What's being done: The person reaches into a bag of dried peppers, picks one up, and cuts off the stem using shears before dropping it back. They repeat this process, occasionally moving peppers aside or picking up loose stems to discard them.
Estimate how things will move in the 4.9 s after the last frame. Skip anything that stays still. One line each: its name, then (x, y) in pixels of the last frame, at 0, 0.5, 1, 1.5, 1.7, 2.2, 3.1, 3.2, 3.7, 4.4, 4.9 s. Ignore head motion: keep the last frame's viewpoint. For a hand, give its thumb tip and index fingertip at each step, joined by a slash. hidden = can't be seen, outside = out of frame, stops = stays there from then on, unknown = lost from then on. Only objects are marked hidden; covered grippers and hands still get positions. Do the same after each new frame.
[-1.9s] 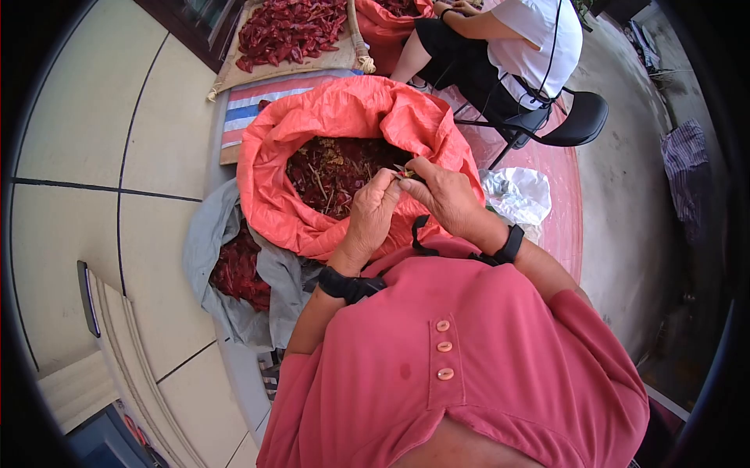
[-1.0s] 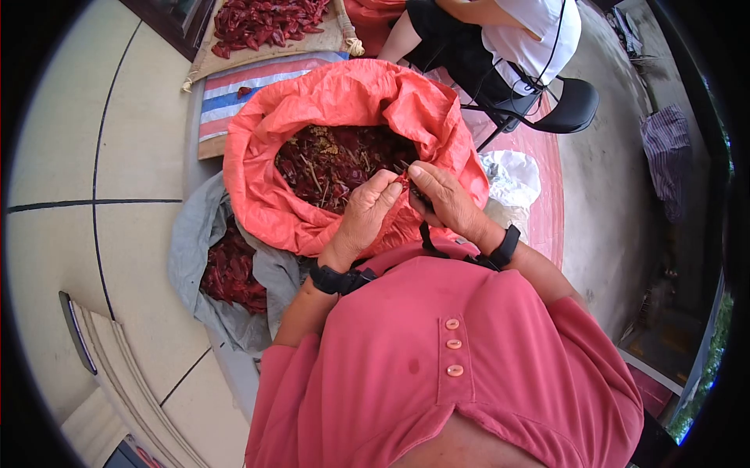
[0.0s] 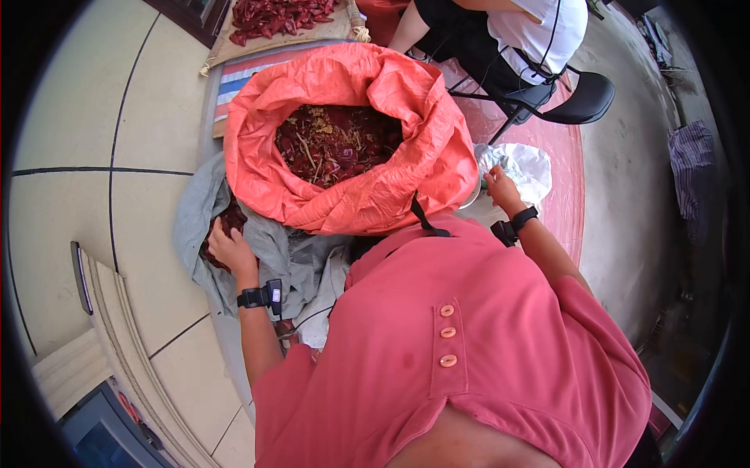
small metal shears with blue handle: (489, 173) (493, 185) (498, 197) (387, 127) (379, 126) (360, 154) (418, 113) (460, 112) (494, 164) (508, 164) (377, 117)
dried red pepper: hidden hidden hidden (352, 139) (347, 143) (342, 150) (323, 159) (277, 181) hidden hidden hidden
dried red pepper: hidden hidden hidden hidden hidden hidden hidden hidden hidden (309, 148) (331, 144)
left hand: (232, 229)/(217, 218) (341, 166)/(350, 155) (331, 164)/(333, 150) (346, 147)/(338, 140) (346, 152)/(336, 143) (366, 156)/(365, 141) (335, 159)/(330, 153) (290, 176)/(283, 173) (267, 193)/(263, 184) (317, 147)/(315, 145) (311, 158)/(316, 142)
right hand: (484, 175)/(491, 177) (477, 185)/(481, 183) (488, 190)/(490, 192) (365, 142)/(365, 130) (358, 137)/(356, 130) (350, 148)/(341, 140) (401, 108)/(397, 113) (441, 110)/(440, 114) (486, 163)/(486, 161) (491, 165)/(490, 161) (349, 132)/(348, 124)

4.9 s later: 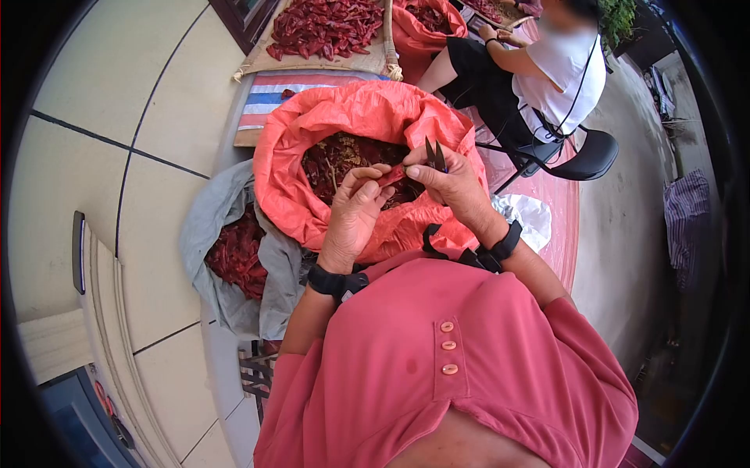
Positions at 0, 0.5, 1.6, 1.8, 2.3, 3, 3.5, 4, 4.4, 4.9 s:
small metal shears with blue handle: (436, 160) (435, 177) (432, 170) (430, 174) (432, 163) (452, 166) (506, 208) (475, 190) (448, 194) (450, 202)
dried red pepper: (390, 177) (402, 181) (402, 187) (402, 187) (400, 183) (412, 198) (410, 192) (434, 183) (428, 187) (430, 196)
left hand: (369, 186)/(374, 172) (417, 190)/(409, 160) (404, 195)/(403, 184) (404, 190)/(402, 179) (405, 187)/(405, 193) (413, 200)/(423, 193) (406, 195)/(414, 186) (432, 186)/(433, 184) (424, 188)/(427, 185) (426, 201)/(425, 196)
right hand: (411, 169)/(408, 161) (410, 178)/(411, 169) (412, 181)/(409, 182) (407, 180)/(406, 177) (409, 167)/(408, 173) (446, 149)/(442, 159) (497, 210)/(505, 213) (482, 193)/(471, 190) (446, 207)/(441, 193) (445, 218)/(448, 193)

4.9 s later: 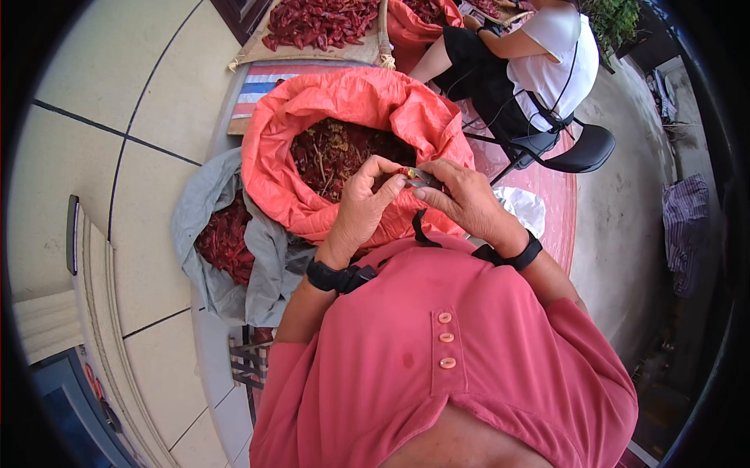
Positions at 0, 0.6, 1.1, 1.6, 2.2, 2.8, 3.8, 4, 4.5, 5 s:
small metal shears with blue handle: (424, 179) (416, 178) (419, 180) (416, 179) (413, 179) (485, 206) (496, 236) (479, 198) (391, 156) (407, 149)
dried red pepper: (404, 174) (400, 179) (398, 176) (403, 178) (405, 182) (222, 232) hidden hidden hidden hidden
left hand: (400, 178)/(400, 174) (397, 183)/(399, 182) (394, 179)/(395, 176) (398, 180)/(400, 177) (403, 184)/(405, 180) (227, 233)/(219, 227) (380, 177)/(382, 171) (379, 166)/(378, 163) (372, 166)/(366, 153) (399, 166)/(396, 169)
right hand: (418, 195)/(424, 171) (407, 196)/(413, 181) (409, 194)/(414, 180) (410, 190)/(417, 187) (409, 192)/(423, 185) (489, 186)/(479, 200) (490, 229)/(485, 234) (467, 202)/(466, 204) (377, 163)/(374, 153) (385, 156)/(388, 157)

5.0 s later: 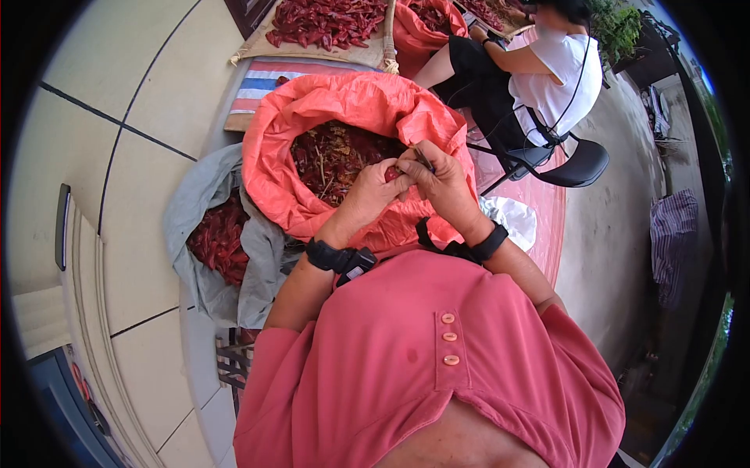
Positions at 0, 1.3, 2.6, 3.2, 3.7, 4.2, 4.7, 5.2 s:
small metal shears with blue handle: (423, 160) (490, 215) (421, 171) (472, 169) (506, 198) (497, 214) (501, 213) (432, 164)
dried red pepper: hidden hidden (394, 175) (438, 188) (313, 219) hidden hidden hidden
left hand: (413, 176)/(408, 179) (356, 162)/(365, 148) (408, 181)/(397, 155) (442, 190)/(432, 188) (319, 218)/(316, 207) (317, 184)/(314, 170) (371, 164)/(375, 158) (386, 159)/(395, 155)
right hand: (401, 166)/(403, 167) (483, 219)/(481, 213) (405, 177)/(404, 170) (458, 170)/(451, 178) (495, 195)/(495, 195) (487, 213)/(486, 212) (491, 211)/(490, 209) (428, 166)/(430, 163)

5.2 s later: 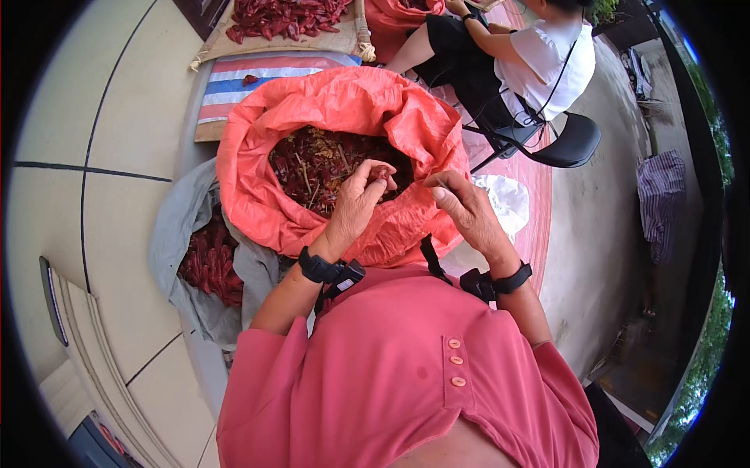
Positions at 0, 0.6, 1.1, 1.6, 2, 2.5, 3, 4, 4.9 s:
small metal shears with blue handle: (436, 187) (420, 201) (416, 211) (417, 205) (433, 202) (408, 212) (430, 192) (472, 202) (429, 191)
dried red pepper: (380, 174) (383, 194) (392, 207) (396, 202) (394, 212) (395, 222) (219, 245) hidden hidden
dried red pepper: hidden hidden hidden hidden hidden hidden hidden (351, 169) (401, 199)
left hand: (381, 178)/(390, 171) (387, 201)/(392, 183) (393, 209)/(397, 197) (396, 206)/(401, 202) (386, 208)/(393, 217) (395, 216)/(403, 226) (226, 248)/(219, 243) (354, 176)/(348, 163) (409, 200)/(408, 204)
right hand: (433, 192)/(433, 184) (422, 211)/(426, 193) (417, 222)/(423, 205) (427, 202)/(417, 211) (429, 214)/(429, 200) (409, 225)/(417, 210) (431, 201)/(434, 198) (458, 209)/(459, 206) (407, 189)/(410, 188)

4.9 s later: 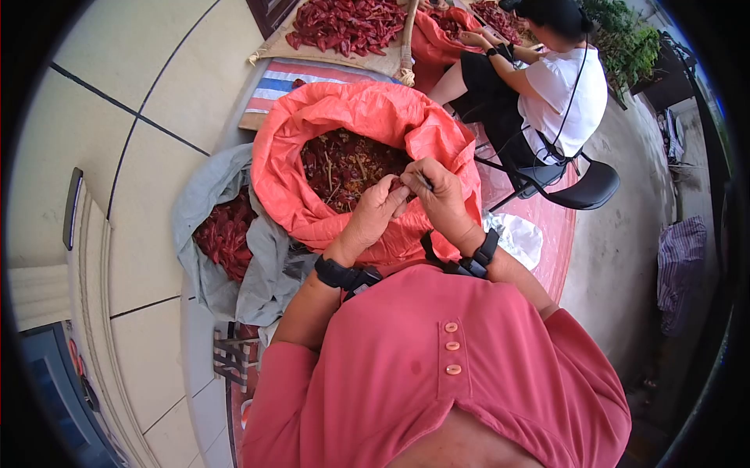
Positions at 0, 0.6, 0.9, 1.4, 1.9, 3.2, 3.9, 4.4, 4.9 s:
small metal shears with blue handle: (424, 181) (438, 184) (482, 181) (493, 236) (501, 245) (506, 256) (431, 183) (408, 192) (419, 198)
dried red pepper: hidden hidden hidden hidden hidden (343, 183) (382, 173) (375, 183) (391, 197)
left hand: (406, 188)/(406, 194) (414, 197)/(418, 199) (402, 203)/(410, 193) (231, 221)/(219, 205) (391, 238)/(397, 236) (342, 189)/(341, 182) (376, 171)/(378, 159) (366, 185)/(367, 171) (377, 192)/(381, 183)
right hand: (405, 176)/(408, 176) (428, 170)/(424, 180) (473, 168)/(466, 174) (485, 234)/(485, 235) (495, 240)/(492, 242) (499, 252)/(496, 254) (426, 195)/(428, 181) (405, 207)/(413, 190) (410, 213)/(421, 200)

